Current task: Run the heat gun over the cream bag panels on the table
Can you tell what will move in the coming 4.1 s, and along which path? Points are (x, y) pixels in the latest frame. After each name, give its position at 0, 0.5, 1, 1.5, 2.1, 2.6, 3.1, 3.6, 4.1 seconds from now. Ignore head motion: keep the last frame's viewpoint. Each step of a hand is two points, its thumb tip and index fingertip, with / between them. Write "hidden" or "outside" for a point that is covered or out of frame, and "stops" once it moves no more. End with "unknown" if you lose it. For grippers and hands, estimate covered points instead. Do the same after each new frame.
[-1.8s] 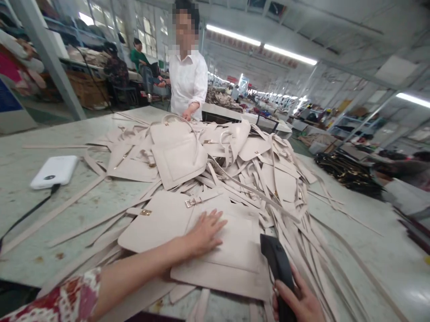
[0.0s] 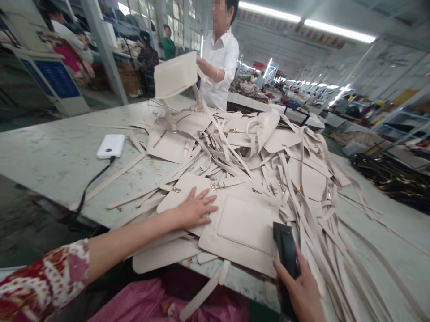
black handheld heat gun with hose: (288, 259) (224, 246) (235, 254) (243, 272) (240, 269) (227, 249) (246, 249) (246, 267) (235, 244)
right hand: (278, 262)/(291, 244) (231, 277)/(224, 236) (234, 278)/(237, 240) (241, 307)/(245, 259) (239, 305)/(242, 257) (230, 277)/(226, 239) (240, 266)/(247, 237) (243, 289)/(250, 255) (237, 264)/(231, 233)

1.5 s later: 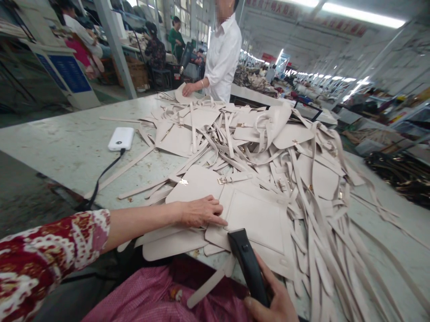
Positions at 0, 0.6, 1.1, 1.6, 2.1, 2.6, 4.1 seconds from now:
black handheld heat gun with hose: (249, 266) (246, 263) (234, 243) (253, 244) (252, 261) (241, 239) (256, 242)
left hand: (213, 224)/(219, 228) (213, 222)/(214, 227) (210, 214)/(224, 213) (212, 216)/(223, 218) (217, 224)/(216, 228) (208, 216)/(224, 207) unknown
right hand: (248, 299)/(251, 253) (246, 297)/(248, 252) (237, 271)/(233, 233) (247, 260)/(254, 232) (250, 283)/(256, 250) (244, 258)/(238, 227) (257, 256)/(258, 231)

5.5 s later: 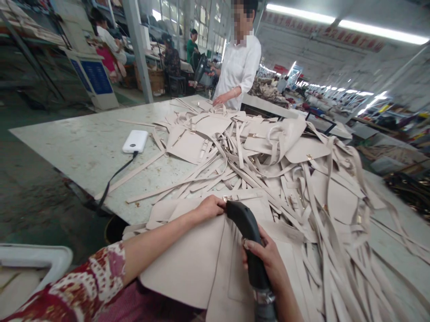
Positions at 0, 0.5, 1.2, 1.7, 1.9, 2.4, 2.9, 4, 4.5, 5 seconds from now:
black handheld heat gun with hose: (250, 238) (257, 240) (309, 260) (330, 283) (314, 266) (294, 265) (261, 257) (319, 288) (296, 304) (266, 301)
cream bag panel with pocket and straps: (219, 264) (217, 263) (220, 264) (220, 262) (223, 259) (220, 260) (222, 263) (237, 239) (229, 225) (227, 225)
left hand: (221, 214)/(230, 212) (228, 213)/(235, 211) (231, 219)/(242, 218) (231, 221)/(243, 213) (233, 220)/(244, 209) (241, 218)/(245, 214) (241, 222)/(243, 222) (247, 192)/(238, 193) (233, 236)/(245, 221) (244, 242)/(248, 242)
right hand: (247, 244)/(246, 225) (253, 244)/(255, 220) (303, 248)/(305, 251) (325, 278)/(324, 276) (308, 261)/(308, 260) (288, 263)/(298, 251) (257, 270)/(262, 238) (310, 307)/(325, 279) outside/(305, 301) outside/(271, 290)

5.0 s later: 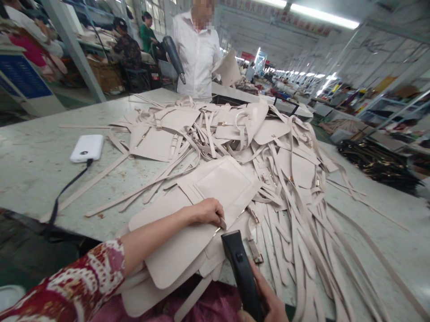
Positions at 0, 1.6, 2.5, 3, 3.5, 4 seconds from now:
black handheld heat gun with hose: (243, 271) (260, 263) (237, 221) (235, 228) (275, 224) (257, 205)
cream bag panel with pocket and straps: (203, 215) (202, 229) (202, 230) (202, 228) (205, 231) (206, 232)
left hand: (221, 226)/(224, 225) (192, 204)/(196, 186) (192, 213)/(201, 192) (200, 209)/(203, 191) (190, 215)/(203, 193) (187, 226)/(208, 203)
right hand: (242, 307)/(247, 261) (257, 285)/(265, 255) (235, 224)/(231, 204) (232, 237)/(232, 210) (271, 219)/(271, 211) (252, 203)/(253, 191)

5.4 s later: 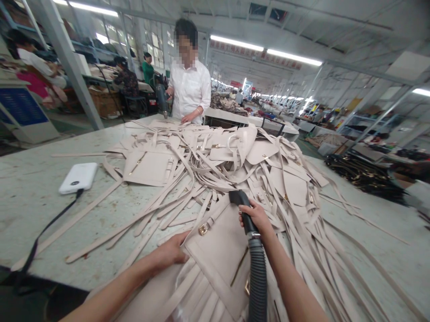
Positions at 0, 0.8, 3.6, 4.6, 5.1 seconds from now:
black handheld heat gun with hose: (245, 209) (263, 273) (253, 269) (306, 306) (292, 308)
cream bag panel with pocket and straps: (203, 273) (191, 276) (188, 291) (185, 306) (184, 309)
left hand: (184, 264)/(203, 235) (174, 263)/(186, 236) (178, 253)/(183, 230) (173, 257)/(178, 250) (165, 270)/(173, 259)
right hand: (241, 207)/(242, 201) (263, 285)/(254, 249) (250, 281)/(260, 255) outside/(307, 293) outside/(292, 296)

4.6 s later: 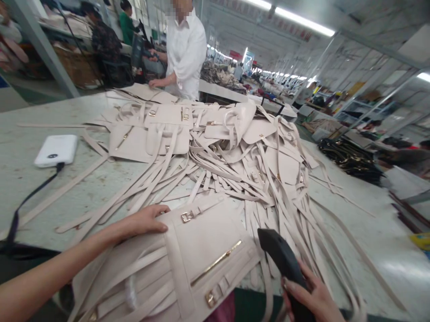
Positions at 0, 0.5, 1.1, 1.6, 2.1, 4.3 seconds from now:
black handheld heat gun with hose: (285, 263) (273, 265) (228, 255) (194, 240) (205, 255) outside
cream bag panel with pocket and straps: (178, 267) (177, 269) (202, 264) (196, 267) (199, 269) (208, 277)
left hand: (166, 227)/(170, 221) (157, 238)/(166, 229) (176, 241)/(184, 227) (170, 241)/(178, 228) (173, 238)/(183, 234) unknown
right hand: (286, 275)/(287, 253) (269, 277)/(274, 256) (228, 282)/(235, 241) (193, 254)/(193, 219) (206, 281)/(206, 238) outside/(268, 313)

